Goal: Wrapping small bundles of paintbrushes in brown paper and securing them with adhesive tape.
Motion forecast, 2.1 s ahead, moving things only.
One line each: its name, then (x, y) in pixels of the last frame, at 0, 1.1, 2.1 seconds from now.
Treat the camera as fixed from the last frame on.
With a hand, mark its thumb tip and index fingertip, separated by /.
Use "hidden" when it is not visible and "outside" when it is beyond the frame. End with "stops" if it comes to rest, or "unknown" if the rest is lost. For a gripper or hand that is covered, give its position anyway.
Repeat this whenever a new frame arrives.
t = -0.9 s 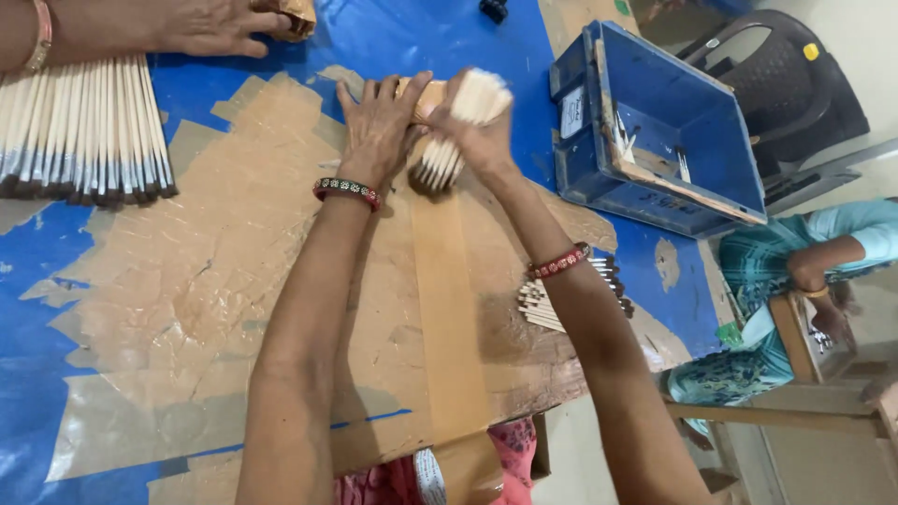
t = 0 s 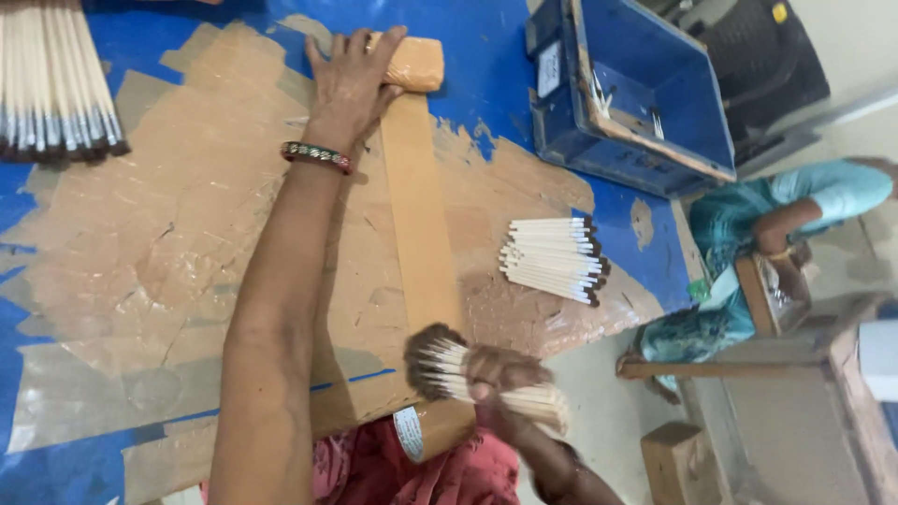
bundle of wooden paintbrushes: (485, 382) (425, 92) (514, 379)
left hand: (400, 92)/(401, 28) (378, 82)/(384, 21) (394, 91)/(394, 30)
right hand: (489, 393)/(504, 402) (401, 69)/(422, 65) (524, 400)/(549, 409)

